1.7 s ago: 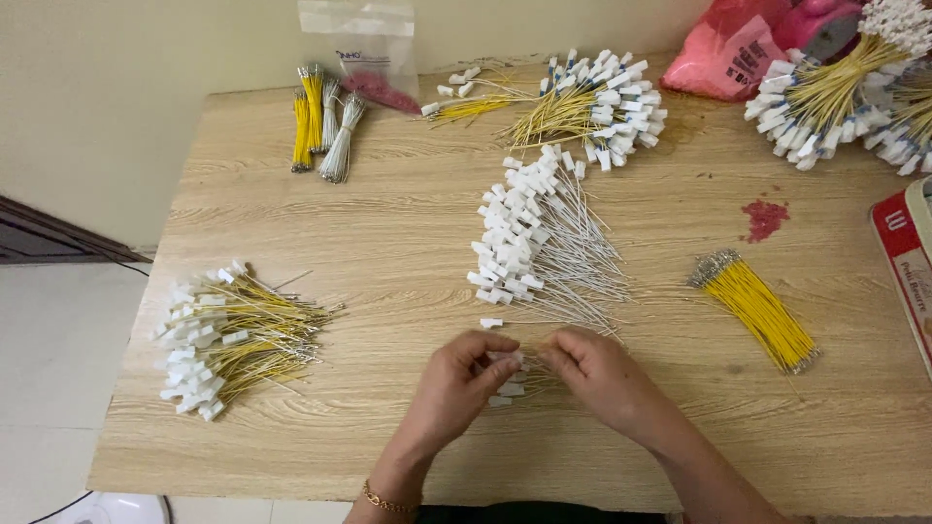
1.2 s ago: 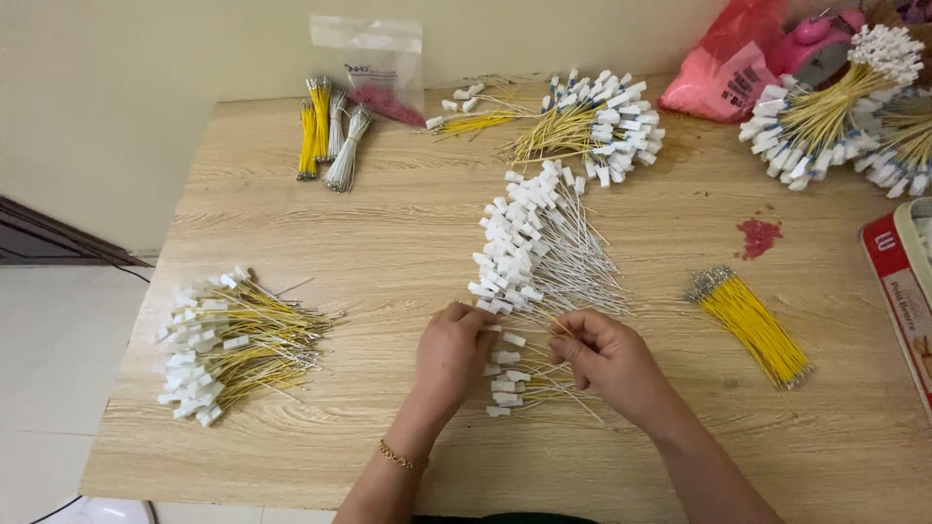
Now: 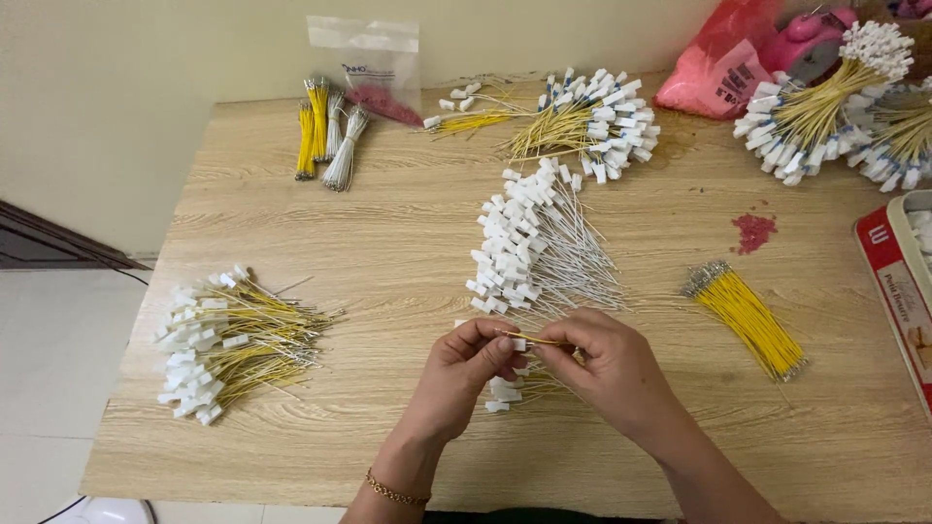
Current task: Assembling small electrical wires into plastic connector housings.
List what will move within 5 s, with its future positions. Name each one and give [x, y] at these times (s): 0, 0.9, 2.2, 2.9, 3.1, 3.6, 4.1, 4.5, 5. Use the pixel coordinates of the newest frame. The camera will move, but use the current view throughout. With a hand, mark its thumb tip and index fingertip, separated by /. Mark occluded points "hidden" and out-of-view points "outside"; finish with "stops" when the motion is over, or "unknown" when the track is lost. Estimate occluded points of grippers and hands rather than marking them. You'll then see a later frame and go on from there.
few yellow wires: [549, 342] [539, 361] [567, 336] [560, 337] [560, 340] [558, 342] [559, 340] [559, 341] [556, 351]
white connector with wire: [518, 344] [511, 361] hidden hidden hidden hidden hidden hidden hidden
white connector with wire: hidden [464, 319] [516, 334] [520, 340] [528, 344] [524, 345] [526, 345] [525, 344] [532, 354]
left hand: [506, 341]/[516, 338] [497, 352]/[501, 343] [503, 320]/[522, 327] [506, 326]/[526, 332] [519, 333]/[530, 339] [514, 333]/[527, 340] [515, 334]/[527, 340] [514, 335]/[527, 338] [521, 344]/[538, 347]
right hand: [541, 353]/[543, 343] [536, 372]/[537, 369] [550, 342]/[547, 332] [552, 341]/[552, 333] [552, 347]/[555, 339] [547, 348]/[550, 351] [549, 344]/[551, 345] [548, 346]/[550, 345] [548, 355]/[547, 353]

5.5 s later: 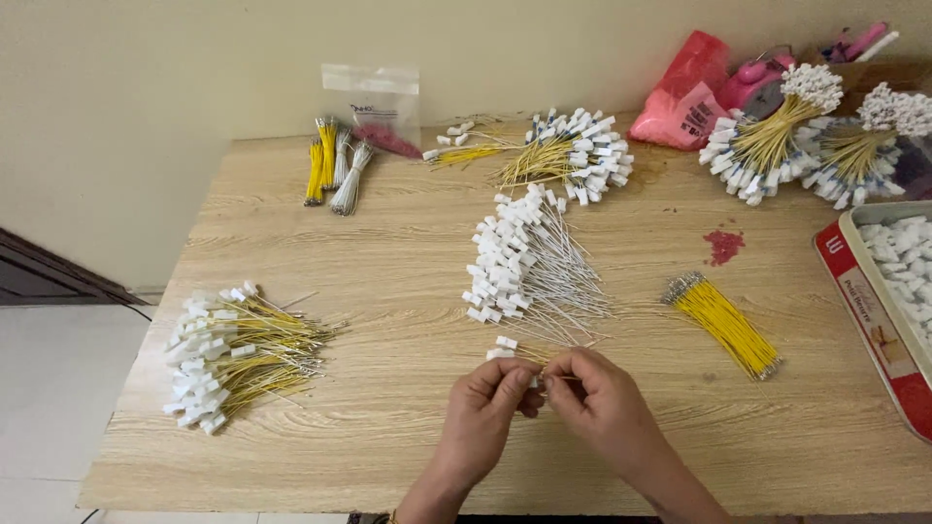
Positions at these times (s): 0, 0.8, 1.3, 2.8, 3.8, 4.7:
small bundle of yellow and white wires with connectors: [530, 360] [530, 360] [530, 360] [440, 365] [388, 267] [377, 236]
white connector with wire: [534, 381] [522, 352] hidden hidden hidden hidden
left hand: [523, 371]/[537, 373] [518, 353]/[516, 350] [524, 305]/[528, 292] [375, 364]/[369, 344] [409, 280]/[403, 252] [468, 276]/[470, 264]
right hand: [549, 383]/[549, 379] [534, 364]/[534, 349] [559, 359]/[558, 341] [455, 385]/[457, 352] [481, 298]/[478, 276] [726, 312]/[729, 302]

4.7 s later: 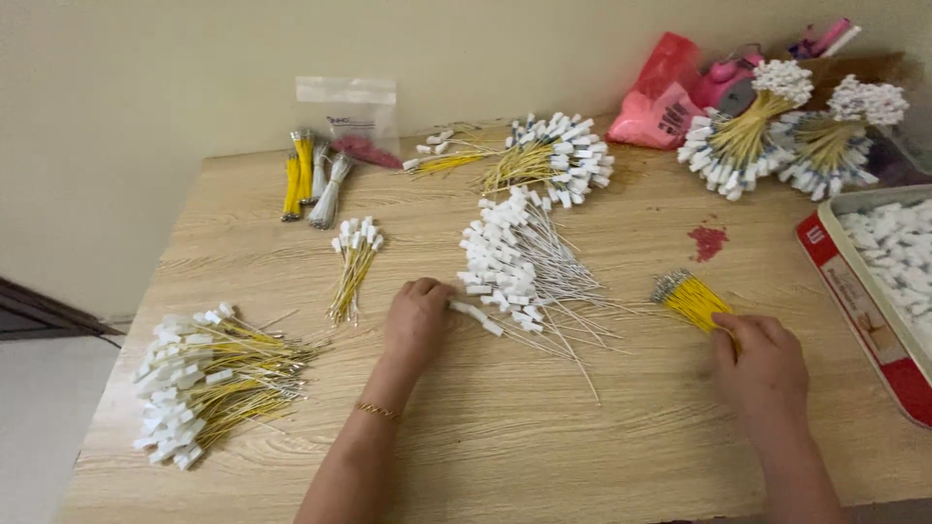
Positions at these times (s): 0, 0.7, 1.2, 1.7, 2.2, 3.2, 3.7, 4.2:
small bunch of yellow wires: [724, 329] [707, 294] [734, 261] [738, 267] [573, 347] [550, 361] [548, 365] [541, 366]
white connector with wire: [449, 301] [458, 342] [465, 373] [468, 382] [499, 367] [497, 371] [497, 377] [500, 380]
left hand: [449, 307]/[451, 294] [445, 365]/[444, 348] [463, 383]/[461, 362] [477, 391]/[475, 370] [502, 374]/[501, 354] [489, 372]/[495, 356] [486, 374]/[493, 363] [488, 377]/[496, 368]
right hand: [717, 333]/[719, 322] [703, 295]/[715, 295] [740, 264]/[748, 262] [722, 273]/[720, 274] [560, 353]/[558, 353] [532, 374]/[529, 370] [531, 376]/[528, 377] [526, 381]/[525, 378]

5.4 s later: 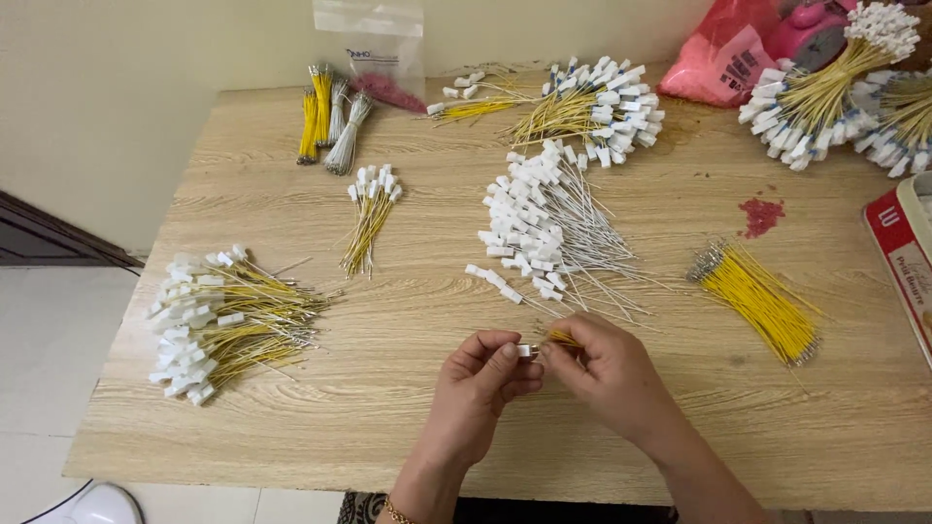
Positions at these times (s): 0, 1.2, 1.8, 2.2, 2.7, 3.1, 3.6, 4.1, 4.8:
small bunch of yellow wires: [562, 338] [584, 318] [563, 329] [562, 334] [567, 334] [554, 337] [560, 318] [569, 316] [571, 333]
white connector with wire: [524, 351] [494, 370] stops
white connector with wire: [511, 294] [511, 300] [510, 324] [517, 337] [517, 340] [523, 341] [495, 357] stops
white connector with wire: [475, 271] [475, 271] [475, 271] [475, 271] [475, 271] [475, 271] [475, 271] [498, 294] [507, 338]
left hand: [507, 346]/[516, 341] [512, 305]/[514, 290] [501, 321]/[517, 317] [503, 324]/[527, 330] [501, 324]/[526, 332] [511, 329]/[528, 336] [503, 333]/[503, 330] [496, 298]/[493, 287] [506, 334]/[508, 323]
right hand: [545, 354]/[547, 346] [571, 329]/[564, 322] [552, 341]/[552, 327] [548, 345]/[553, 333] [548, 343]/[548, 341] [541, 344]/[544, 343] [554, 323]/[546, 327] [555, 326]/[551, 321] [549, 340]/[547, 339]

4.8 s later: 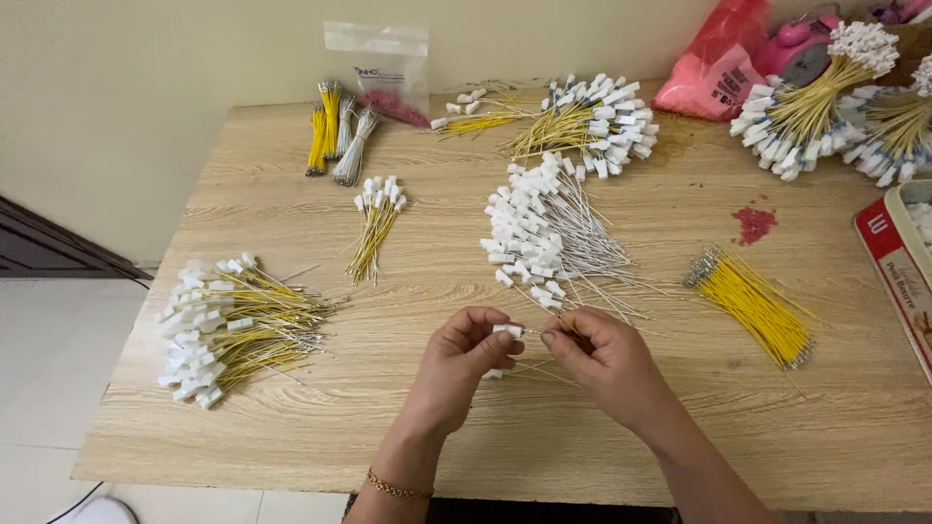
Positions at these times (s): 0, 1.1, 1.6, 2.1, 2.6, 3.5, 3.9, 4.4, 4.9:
small bunch of yellow wires: [571, 333] [557, 342] [570, 304] [576, 317] [572, 327] [571, 332] [564, 337] [555, 335] [591, 295]
white connector with wire: [504, 278] [504, 278] [504, 278] [509, 288] [511, 329] [517, 333] [521, 337] [524, 332] hidden
left hand: [507, 334]/[510, 324] [519, 345]/[517, 337] [501, 312]/[498, 301] [506, 292]/[507, 281] [510, 337]/[516, 325] [508, 334]/[519, 324] [512, 338]/[521, 329] [513, 331]/[521, 326] [522, 270]/[527, 255]
right hand: [549, 339]/[547, 339] [539, 345]/[544, 346] [564, 311]/[553, 310] [559, 321]/[554, 318] [555, 329]/[551, 324] [552, 339]/[552, 335] [545, 341]/[543, 339] [539, 335]/[537, 339] [586, 302]/[583, 298]

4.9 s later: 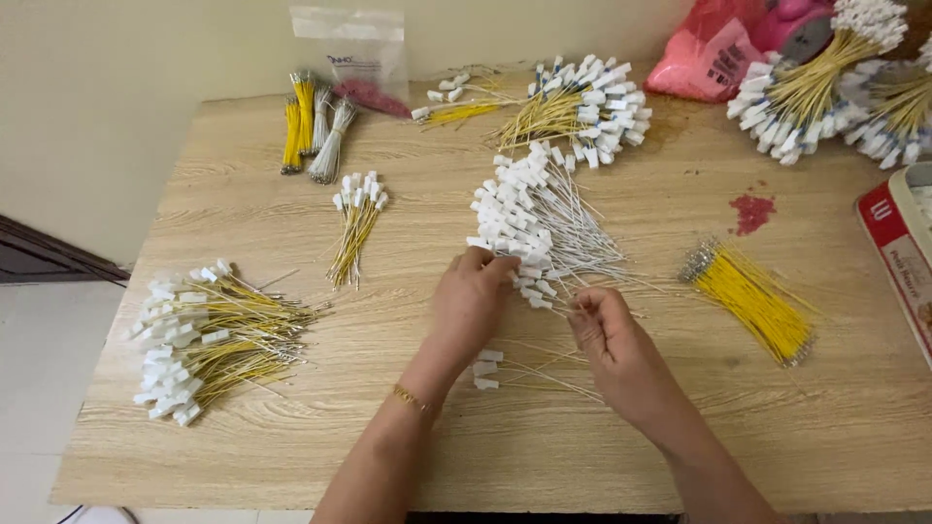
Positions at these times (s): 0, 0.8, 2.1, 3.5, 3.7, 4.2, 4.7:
small bunch of yellow wires: [578, 307] [552, 348] [551, 358] hidden hidden hidden hidden
small bunch of yellow wires: hidden hidden hidden [732, 280] [760, 267] [789, 231] [551, 350]
white connector with wire: [511, 272] [498, 347] [519, 358] hidden hidden hidden hidden
left hand: [507, 280]/[512, 264] [496, 351]/[503, 333] [510, 355]/[515, 349] [532, 282]/[537, 259] [540, 278]/[549, 252] [537, 279]/[539, 263] [541, 268]/[546, 256]
right hand: [573, 315]/[571, 309] [539, 355]/[539, 349] [534, 358]/[537, 358] [726, 276]/[734, 272] [754, 263]/[761, 266] [793, 243]/[791, 236] [558, 361]/[560, 351]

